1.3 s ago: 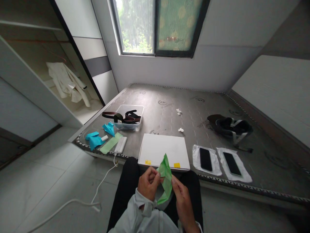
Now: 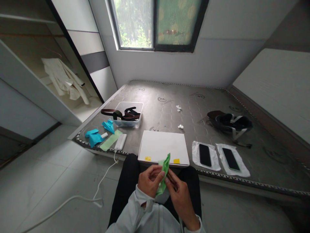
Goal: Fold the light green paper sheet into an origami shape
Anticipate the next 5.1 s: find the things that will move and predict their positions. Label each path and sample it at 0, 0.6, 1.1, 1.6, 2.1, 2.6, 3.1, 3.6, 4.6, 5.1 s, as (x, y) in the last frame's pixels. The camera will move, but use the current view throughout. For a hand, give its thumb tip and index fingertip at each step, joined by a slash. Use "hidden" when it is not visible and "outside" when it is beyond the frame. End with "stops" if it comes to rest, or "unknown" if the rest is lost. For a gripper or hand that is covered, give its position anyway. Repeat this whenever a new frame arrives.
light green origami paper: (164, 173) (159, 172) (164, 180) (165, 180) (169, 188) (166, 181) (166, 180) (166, 184) (173, 186) (169, 186)
left hand: (165, 171)/(162, 169) (162, 172)/(162, 173) (163, 170)/(162, 169) (155, 173)/(160, 167) (159, 181)/(167, 176) (162, 171)/(161, 167) (159, 171)/(160, 167) (161, 173)/(162, 171) (165, 195)/(165, 179) (164, 174)/(161, 175)
right hand: (165, 178)/(163, 166) (162, 182)/(160, 167) (168, 176)/(163, 166) (177, 181)/(169, 170) (175, 175)/(177, 165) (175, 184)/(174, 177) (174, 187)/(171, 180) (174, 182)/(171, 181) (175, 175)/(172, 174) (171, 180)/(169, 177)

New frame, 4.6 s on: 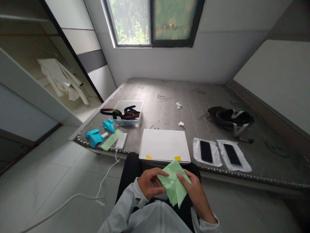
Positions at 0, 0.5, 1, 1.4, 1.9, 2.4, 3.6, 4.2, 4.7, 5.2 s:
light green origami paper: (174, 183) (170, 183) (171, 184) (169, 175) (166, 180) (168, 182) (173, 179) (171, 177) (171, 176) (165, 175)
left hand: (167, 193)/(167, 176) (166, 172)/(163, 172) (167, 173)/(164, 169) (174, 183)/(171, 166) (162, 169)/(164, 165) (161, 171)/(165, 166) (166, 184)/(166, 177) (171, 176)/(163, 166) (170, 172)/(168, 173) (163, 166)/(165, 166)
right hand: (176, 173)/(174, 171) (173, 177)/(171, 174) (175, 171)/(172, 174) (175, 171)/(171, 171) (174, 179)/(174, 165) (174, 197)/(170, 178) (181, 171)/(177, 170) (173, 172)/(174, 165) (177, 170)/(178, 162) (165, 175)/(165, 165)

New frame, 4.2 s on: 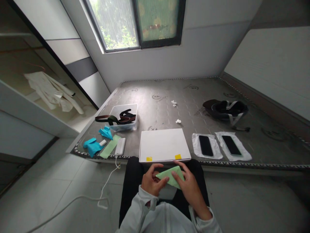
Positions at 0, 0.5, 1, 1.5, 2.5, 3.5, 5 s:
light green origami paper: (170, 177) (170, 176) (164, 176) (164, 173) (163, 180) (165, 178) (168, 181)
left hand: (170, 176)/(162, 167) (168, 172)/(167, 173) (161, 167)/(164, 166) unknown
right hand: (172, 172)/(173, 164) (175, 169)/(176, 161) (163, 176)/(163, 165) (163, 177)/(163, 164) (169, 182)/(162, 167) (172, 180)/(165, 173) (173, 172)/(173, 165)

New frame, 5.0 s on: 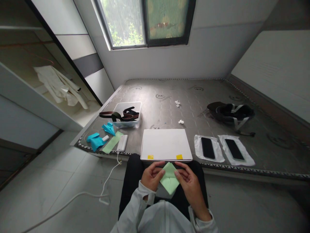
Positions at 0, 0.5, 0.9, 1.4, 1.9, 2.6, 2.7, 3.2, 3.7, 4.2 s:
light green origami paper: (170, 179) (170, 177) (170, 171) (169, 179) (167, 183) (165, 177) (165, 176) (169, 177) (168, 173) (165, 169)
left hand: (166, 170)/(165, 164) (166, 169)/(165, 169) (167, 170)/(166, 164) (161, 168)/(164, 164) (164, 170)/(167, 167) (163, 169)/(166, 166) (163, 168)/(167, 167) (168, 173)/(169, 172) (167, 174)/(168, 168) (165, 169)/(164, 166)
right hand: (175, 171)/(175, 164) (174, 170)/(172, 171) (170, 173)/(164, 168) (180, 176)/(176, 171) (176, 183)/(175, 186) (169, 185)/(167, 181) (170, 178)/(169, 182) (170, 172)/(170, 172) (170, 170)/(168, 165) (164, 177)/(166, 163)

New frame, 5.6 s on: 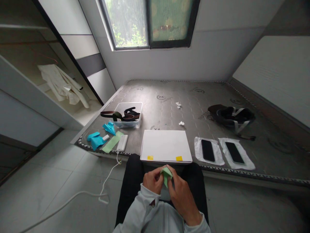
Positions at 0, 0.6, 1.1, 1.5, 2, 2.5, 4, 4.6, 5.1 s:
left hand: (164, 173)/(166, 169) (163, 175)/(166, 176) (167, 172)/(166, 173) (165, 171)/(165, 172) (160, 166)/(158, 168) (153, 165)/(151, 166) (160, 172)/(160, 173) (159, 173)/(160, 174) (157, 171)/(156, 172)
right hand: (169, 178)/(165, 166) (173, 175)/(170, 174) (170, 175)/(169, 175) (171, 175)/(168, 174) (183, 172)/(180, 172) (191, 174)/(190, 170) (172, 175)/(170, 173) (171, 176)/(168, 172) (171, 176)/(170, 176)

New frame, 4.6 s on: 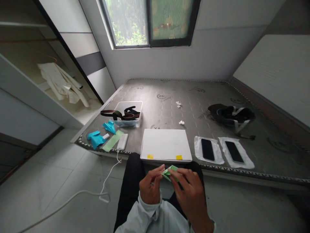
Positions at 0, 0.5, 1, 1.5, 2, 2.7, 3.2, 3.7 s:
left hand: (160, 173)/(161, 174) (158, 171)/(157, 172) (158, 170)/(156, 172) (152, 164)/(149, 167) (160, 167)/(156, 168) (172, 173)/(169, 172) (166, 166)/(165, 170) (158, 162)/(158, 163)
right hand: (172, 176)/(170, 172) (173, 177)/(172, 176) (174, 176)/(169, 172) (173, 177)/(179, 163) (176, 174)/(177, 164) (177, 172)/(178, 171) (176, 168)/(174, 172) (182, 167)/(181, 172)

